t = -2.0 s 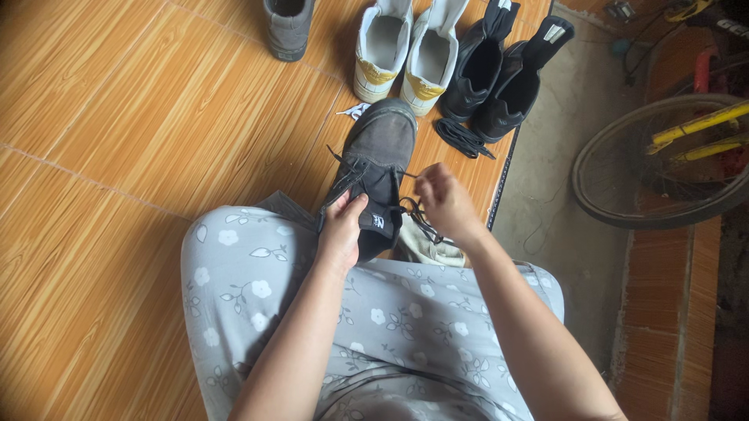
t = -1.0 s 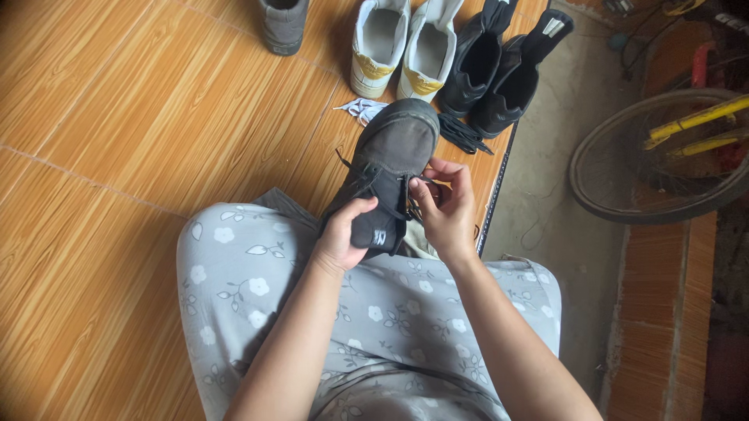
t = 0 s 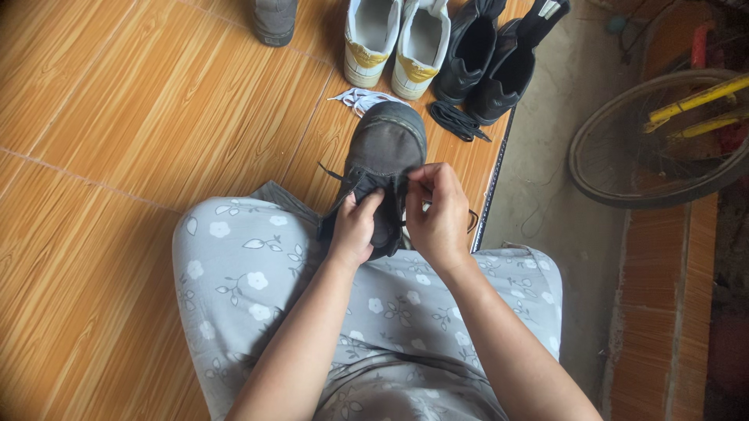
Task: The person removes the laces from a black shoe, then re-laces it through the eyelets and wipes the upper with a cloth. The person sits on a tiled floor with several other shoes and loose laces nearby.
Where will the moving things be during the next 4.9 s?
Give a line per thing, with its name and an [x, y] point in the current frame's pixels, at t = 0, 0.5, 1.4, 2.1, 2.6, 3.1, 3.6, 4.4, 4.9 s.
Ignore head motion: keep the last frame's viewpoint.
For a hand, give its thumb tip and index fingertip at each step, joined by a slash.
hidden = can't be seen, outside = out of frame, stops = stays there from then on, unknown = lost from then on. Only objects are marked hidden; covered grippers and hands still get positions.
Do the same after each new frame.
dark gray canvas shoe: [379, 173] [377, 166] [392, 168] [385, 182] [382, 191] [381, 172] [349, 161] [337, 150] [337, 87]
black shoelace: [469, 219] [462, 221] [464, 220] [426, 238] [433, 232] [414, 212] [427, 205] [434, 190] [434, 190]
left hand: [380, 191]/[383, 185] [348, 176]/[387, 170] [375, 190]/[404, 188] [389, 193]/[409, 188] [393, 199]/[396, 190] [362, 182]/[399, 184] [290, 176]/[350, 154] [274, 145]/[323, 110] [271, 95]/[323, 82]
right hand: [413, 185]/[418, 179] [373, 203]/[379, 177] [393, 204]/[402, 195] [393, 174]/[398, 169] [397, 188]/[395, 184] [406, 220]/[404, 215] [412, 249]/[415, 223] [366, 222]/[375, 168] [364, 163]/[376, 129]

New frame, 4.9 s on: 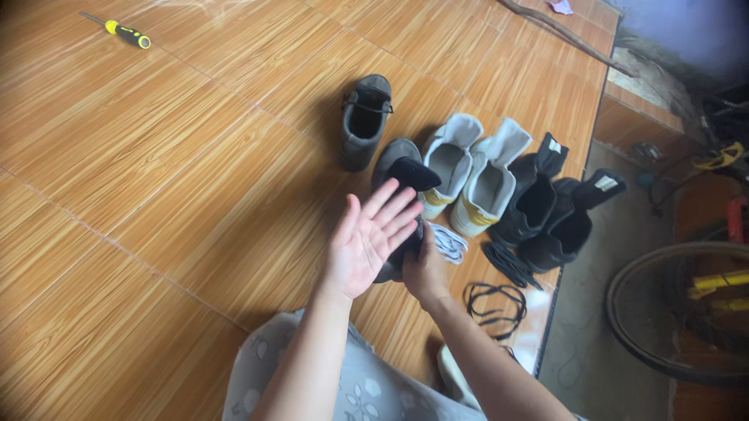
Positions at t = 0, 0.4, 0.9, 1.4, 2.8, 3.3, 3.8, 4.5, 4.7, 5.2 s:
dark gray canvas shoe: [400, 187] [358, 176] [400, 193] stops
dark gray canvas shoe: [365, 119] [365, 119] [352, 106] [326, 95] [430, 241] [475, 292] [458, 271] [459, 283] [456, 274] [463, 289]
black shoelace: [369, 101] [369, 101] [369, 101] [336, 63] [429, 249] [490, 309] [477, 326] [478, 306] [449, 302] [451, 287]
left hand: [347, 201]/[394, 189] [353, 203]/[338, 193] [326, 202]/[341, 196] [292, 184]/[302, 180] [417, 280]/[429, 263] [457, 333]/[467, 316] [449, 317]/[458, 325] [451, 320]/[460, 316] [447, 318]/[453, 327] [447, 328]/[449, 302]
right hand: [411, 255]/[425, 222] [375, 214]/[401, 173] [324, 155]/[348, 116] [337, 154]/[351, 144] [459, 386]/[455, 369] [485, 341]/[494, 333] [465, 342]/[481, 302] [495, 333]/[498, 333] [460, 306]/[454, 308] [491, 342]/[510, 325]

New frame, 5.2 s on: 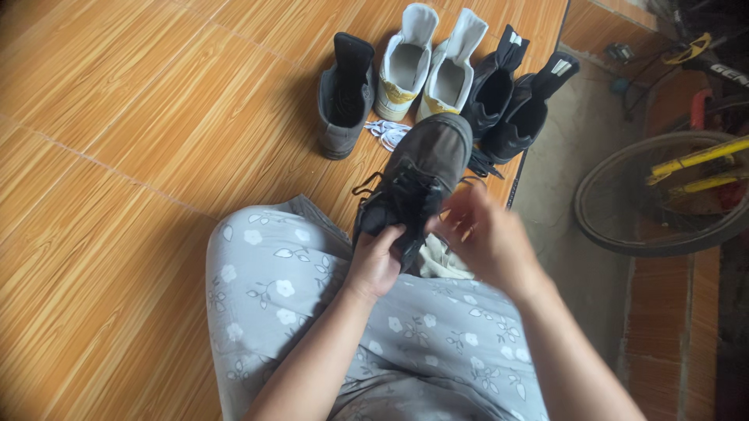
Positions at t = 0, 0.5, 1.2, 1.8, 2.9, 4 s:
dark gray canvas shoe: [412, 187] [410, 190] [415, 192] [416, 193] [418, 193] [429, 227]
black shoelace: [404, 191] [407, 194] [413, 196] [413, 194] [388, 209] [440, 252]
left hand: [402, 227]/[404, 206] [411, 238]/[408, 212] [418, 244]/[415, 217] [422, 248]/[421, 218] [429, 246]/[429, 234] [440, 256]/[445, 248]
right hand: [432, 224]/[450, 210] [436, 239]/[439, 231] [441, 241]/[442, 237] [443, 241]/[440, 227] [401, 228]/[407, 223] [419, 221]/[408, 216]

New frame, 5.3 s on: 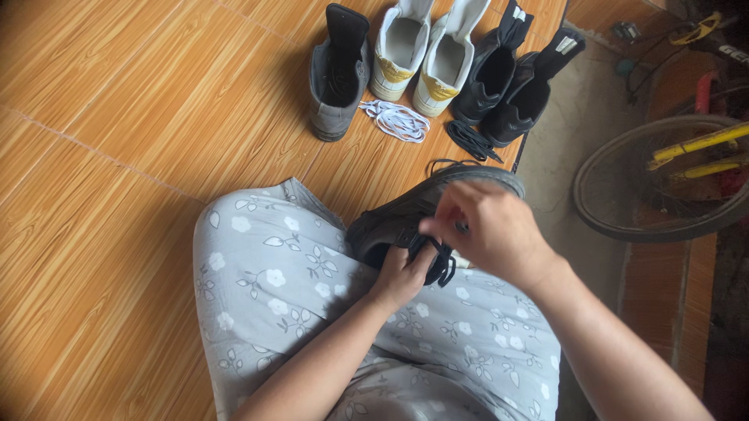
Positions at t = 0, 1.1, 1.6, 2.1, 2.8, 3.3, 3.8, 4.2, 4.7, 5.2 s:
dark gray canvas shoe: [427, 213] [428, 197] [421, 204] [417, 188] [415, 189] [419, 187] [416, 186] [423, 207] [428, 192] [415, 189]
black shoelace: [440, 246] [430, 197] [429, 189] [411, 186] [413, 192] [416, 191] [397, 192] [363, 181] [380, 192] [424, 197]
left hand: [435, 244]/[438, 235] [408, 219]/[420, 210] [433, 237]/[427, 214] [424, 234]/[421, 207] [423, 232]/[417, 208] [424, 233]/[416, 206] [427, 241]/[428, 221] [438, 243]/[431, 210] [437, 246]/[435, 220] [416, 226]/[416, 208]
right hand: [429, 231]/[443, 215] [430, 229]/[439, 222] [448, 179]/[418, 165] [443, 227]/[448, 212] [444, 228]/[452, 222] [442, 228]/[448, 223] [419, 228]/[423, 218] [399, 181]/[398, 177] [406, 219]/[414, 215] [476, 268]/[473, 269]

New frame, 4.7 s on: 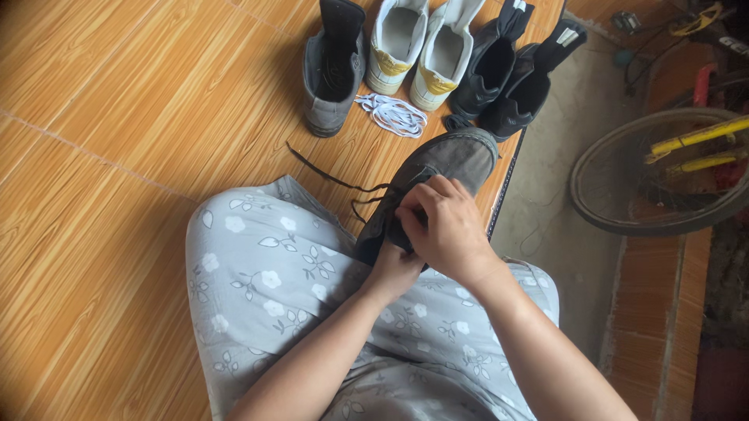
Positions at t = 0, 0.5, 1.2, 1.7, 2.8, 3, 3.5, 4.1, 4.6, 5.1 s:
dark gray canvas shoe: [424, 189] [411, 187] [420, 191] [431, 224] [432, 216] [435, 211] [427, 200] [422, 196] [419, 188] [426, 201]
black shoelace: [374, 191] [419, 196] [405, 187] [404, 204] [408, 201] [441, 204] [434, 200] [428, 199] [411, 191] [407, 164]
left hand: [434, 244]/[431, 217] [412, 224]/[412, 206] [425, 235]/[428, 219] [446, 249]/[447, 246] [440, 249]/[445, 243] [431, 248]/[440, 232] [411, 225]/[416, 210] [426, 237]/[430, 222] [411, 224]/[414, 206] [429, 234]/[425, 206]
right hand: [401, 218]/[409, 214] [472, 267]/[469, 268] [436, 211]/[433, 192] [428, 210]/[432, 206] [438, 228]/[450, 209] [447, 243]/[448, 233] [438, 227]/[449, 210] [428, 229]/[427, 224] [434, 229]/[431, 215] [415, 146]/[412, 124]

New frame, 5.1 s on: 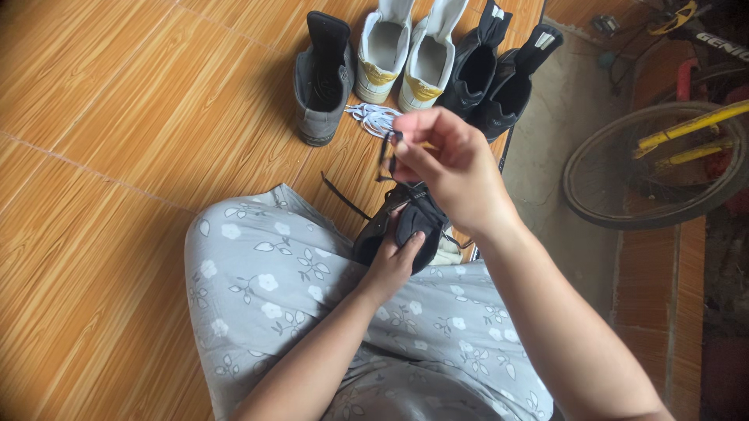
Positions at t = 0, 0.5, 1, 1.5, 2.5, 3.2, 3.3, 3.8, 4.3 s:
dark gray canvas shoe: [415, 201] [405, 187] [411, 191] [411, 189] [408, 192] [413, 196] [416, 198] [417, 200] [414, 216]
black shoelace: [392, 164] [396, 189] [402, 192] [388, 194] [400, 191] [423, 200] [424, 198] [446, 238] [425, 247]
left hand: [420, 233]/[416, 206] [415, 226]/[399, 201] [418, 235]/[394, 198] [422, 233]/[409, 208] [417, 228]/[418, 211] [401, 221]/[407, 207] [399, 221]/[410, 209] [394, 218]/[405, 203] [413, 229]/[415, 216]
right hand: [398, 147]/[395, 126] [433, 231]/[441, 216] [433, 230]/[437, 225] [409, 227]/[415, 218] [411, 226]/[415, 217] [429, 242]/[446, 220] [414, 224]/[426, 212] [470, 294]/[473, 283] [424, 212]/[423, 199]

